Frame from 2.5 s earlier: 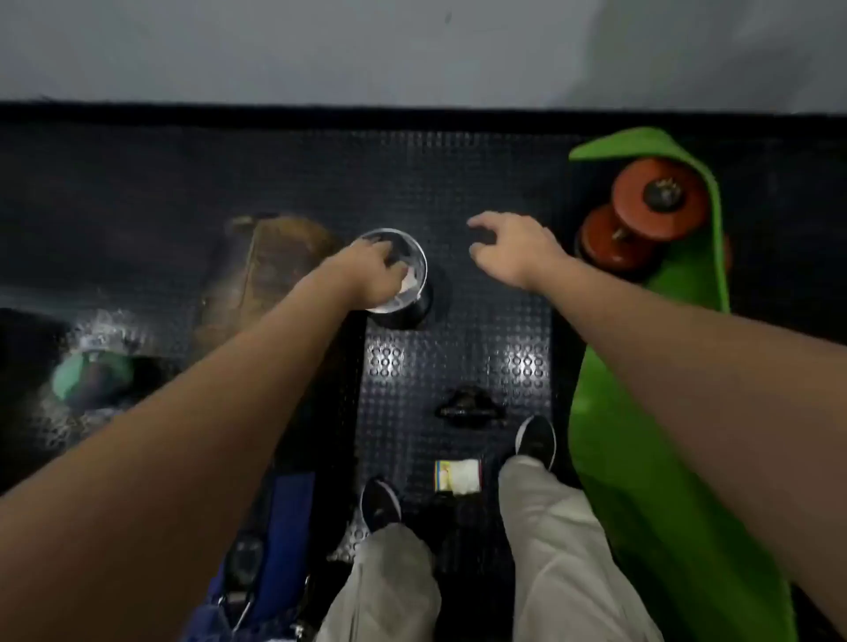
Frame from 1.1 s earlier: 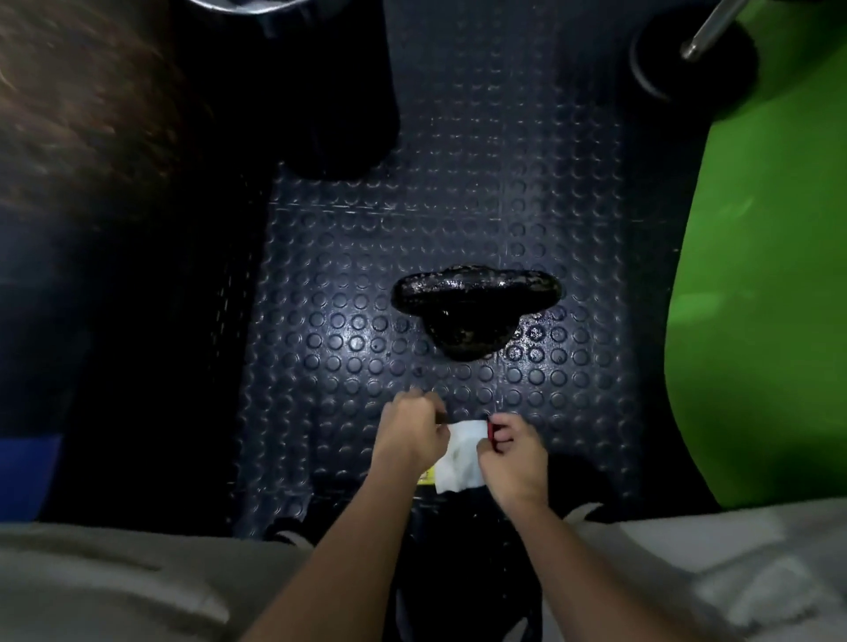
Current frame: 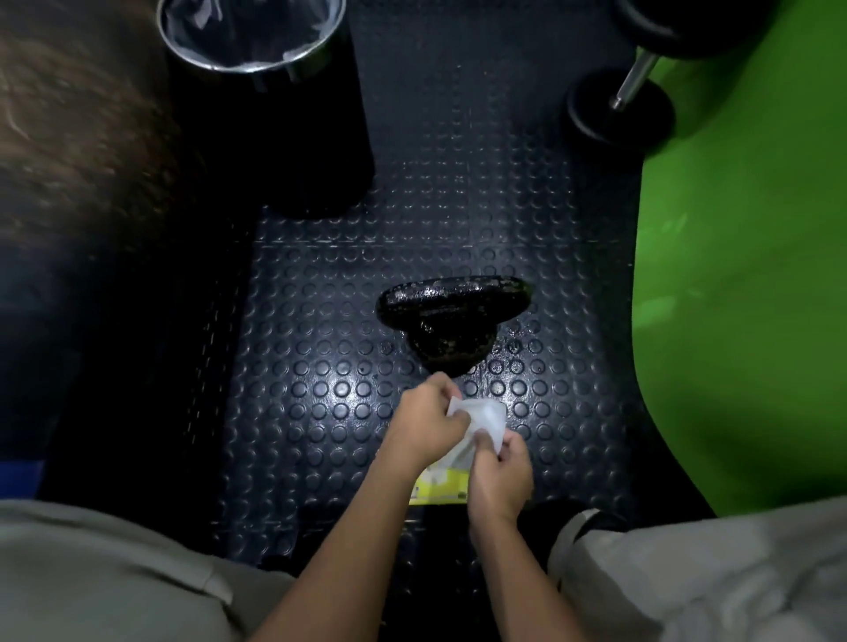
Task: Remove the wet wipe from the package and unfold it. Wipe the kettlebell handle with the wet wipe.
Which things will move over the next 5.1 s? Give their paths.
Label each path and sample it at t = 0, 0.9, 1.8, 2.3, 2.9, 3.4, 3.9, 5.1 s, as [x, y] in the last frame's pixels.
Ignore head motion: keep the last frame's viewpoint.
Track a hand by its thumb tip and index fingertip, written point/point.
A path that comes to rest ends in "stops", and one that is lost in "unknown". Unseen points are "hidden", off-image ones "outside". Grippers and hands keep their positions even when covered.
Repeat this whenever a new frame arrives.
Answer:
white wet wipe: [478, 425] [511, 279] [526, 282] [523, 285] [493, 283] [478, 289] [479, 294] [490, 296]
left hand: [457, 414]/[459, 404] [456, 263]/[462, 267] [402, 281]/[401, 269] [406, 285]/[401, 273] [405, 284]/[400, 272] [402, 284]/[399, 272] [409, 285]/[405, 273] [405, 282]/[406, 275]
right hand: [479, 434]/[482, 440] [526, 272]/[526, 246] [537, 285]/[510, 300] [528, 274]/[505, 292] [512, 271]/[490, 295] [500, 268]/[481, 294] [501, 268]/[481, 294] [509, 275]/[489, 269]

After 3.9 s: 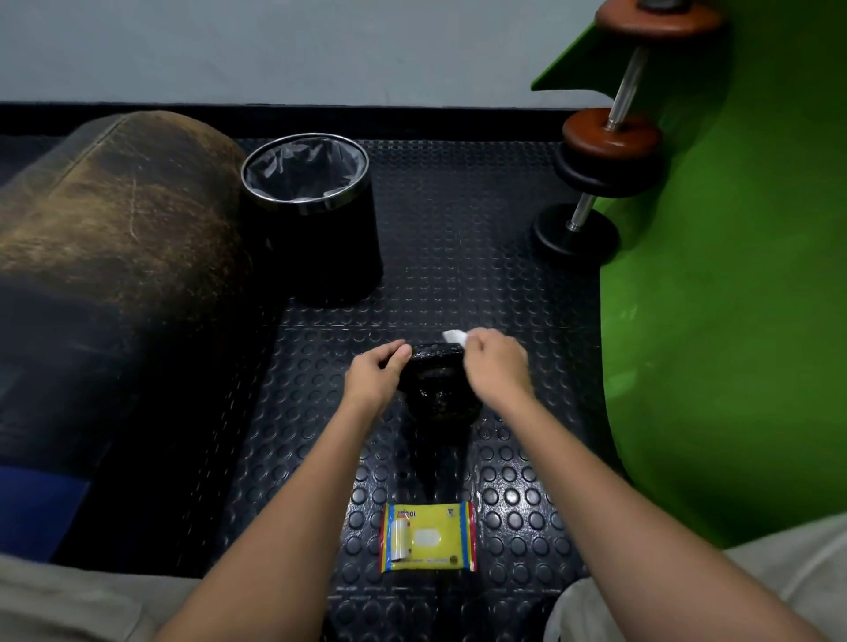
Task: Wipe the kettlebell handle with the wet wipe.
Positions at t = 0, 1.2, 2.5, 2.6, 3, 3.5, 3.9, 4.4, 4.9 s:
white wet wipe: [457, 338] [465, 337] [454, 344] [473, 352] [459, 336] [485, 341] [462, 349] [440, 343] [471, 343]
right hand: [480, 334]/[466, 355] [487, 338]/[472, 337] [472, 344]/[458, 338] [488, 351]/[476, 342] [479, 332]/[470, 354] [506, 342]/[494, 361] [480, 345]/[464, 340] [457, 347]/[442, 341] [489, 333]/[475, 354]

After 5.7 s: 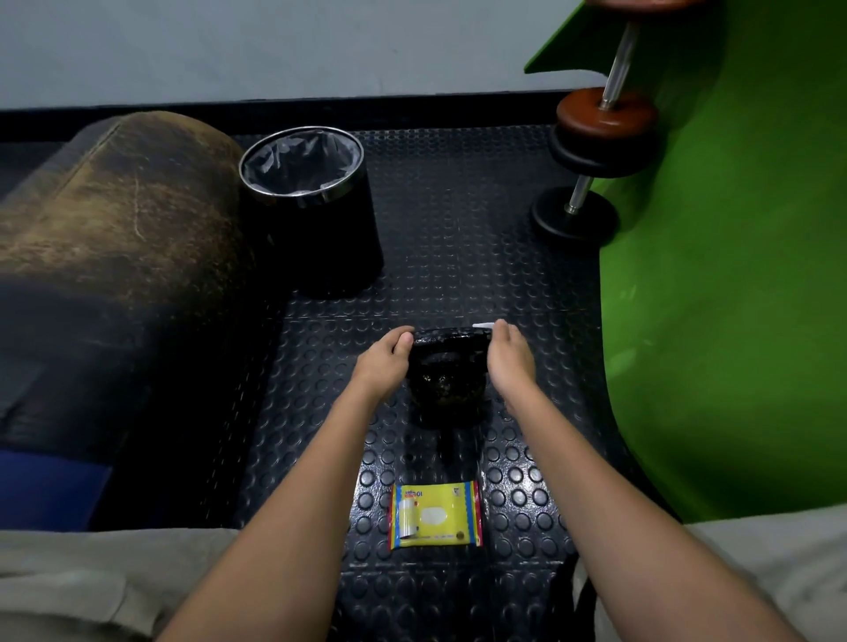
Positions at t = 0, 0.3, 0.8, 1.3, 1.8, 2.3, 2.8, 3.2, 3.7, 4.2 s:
white wet wipe: [484, 326] [473, 335] [495, 342] [489, 354] [462, 324] [491, 325] [477, 333] [471, 328] [496, 330] [486, 337]
right hand: [504, 323]/[489, 325] [487, 340]/[479, 323] [512, 333]/[488, 328] [508, 347]/[508, 332] [477, 321]/[452, 320] [504, 329]/[485, 335] [488, 342]/[482, 321] [486, 328]/[462, 328] [512, 333]/[490, 328] [502, 332]/[489, 319]

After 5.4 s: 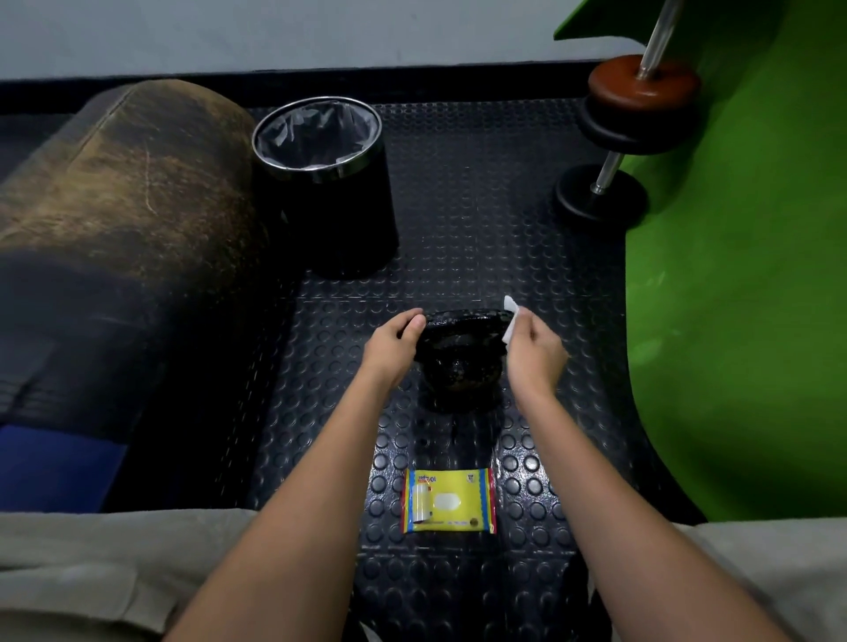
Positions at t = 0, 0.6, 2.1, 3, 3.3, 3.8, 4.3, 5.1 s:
white wet wipe: [511, 318] [515, 336] [482, 315] [479, 313] [510, 327] [468, 315] [512, 313] [510, 313]
right hand: [527, 316]/[503, 313] [529, 327]/[508, 328] [491, 323]/[479, 307] [479, 330]/[475, 314] [531, 316]/[509, 315] [467, 322]/[461, 310] [530, 316]/[506, 325] [529, 313]/[510, 327]

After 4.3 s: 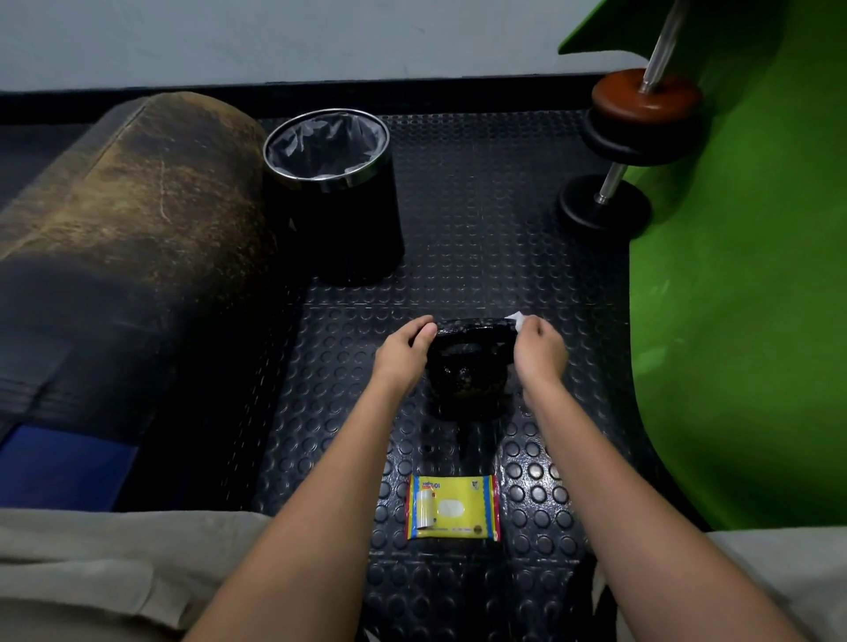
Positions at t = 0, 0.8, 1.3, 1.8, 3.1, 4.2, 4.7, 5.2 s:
white wet wipe: [516, 320] [514, 320] [495, 324] [477, 329] [517, 340] [476, 324] [516, 350] [497, 327]
right hand: [534, 323]/[511, 332] [533, 321]/[514, 334] [499, 333]/[497, 318] [491, 315]/[476, 324] [532, 324]/[511, 331] [481, 324]/[472, 314] [534, 335]/[515, 338] [502, 326]/[492, 312]

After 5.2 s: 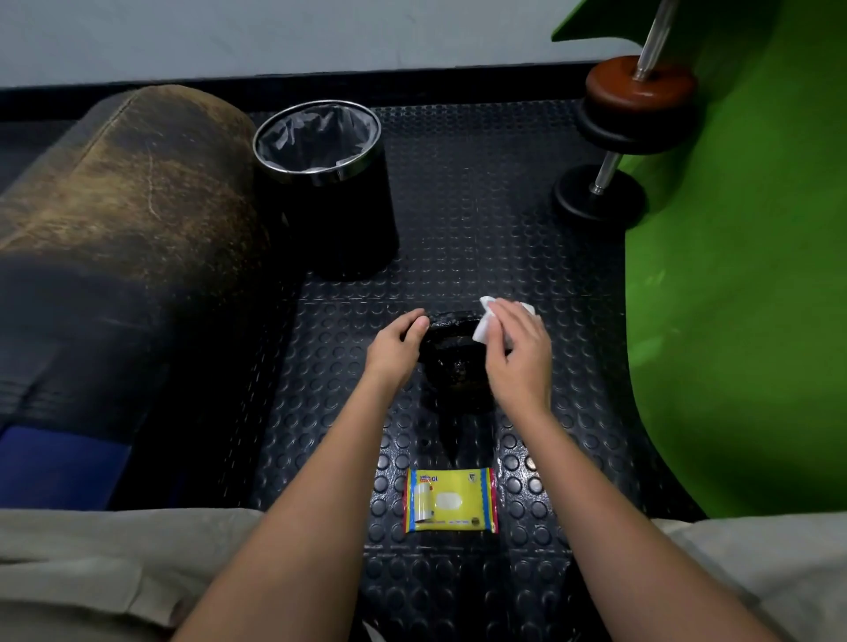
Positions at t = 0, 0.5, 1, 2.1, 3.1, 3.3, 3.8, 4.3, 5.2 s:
white wet wipe: [491, 319] [501, 312] [493, 322] [503, 309] [466, 316] [479, 310] [515, 316] [479, 311] [456, 315]
right hand: [496, 317]/[486, 304] [519, 305]/[499, 319] [506, 316]/[498, 305] [517, 304]/[499, 313] [481, 307]/[469, 310] [467, 330]/[464, 304] [530, 316]/[508, 316] [469, 330]/[464, 306] [456, 319]/[450, 304]

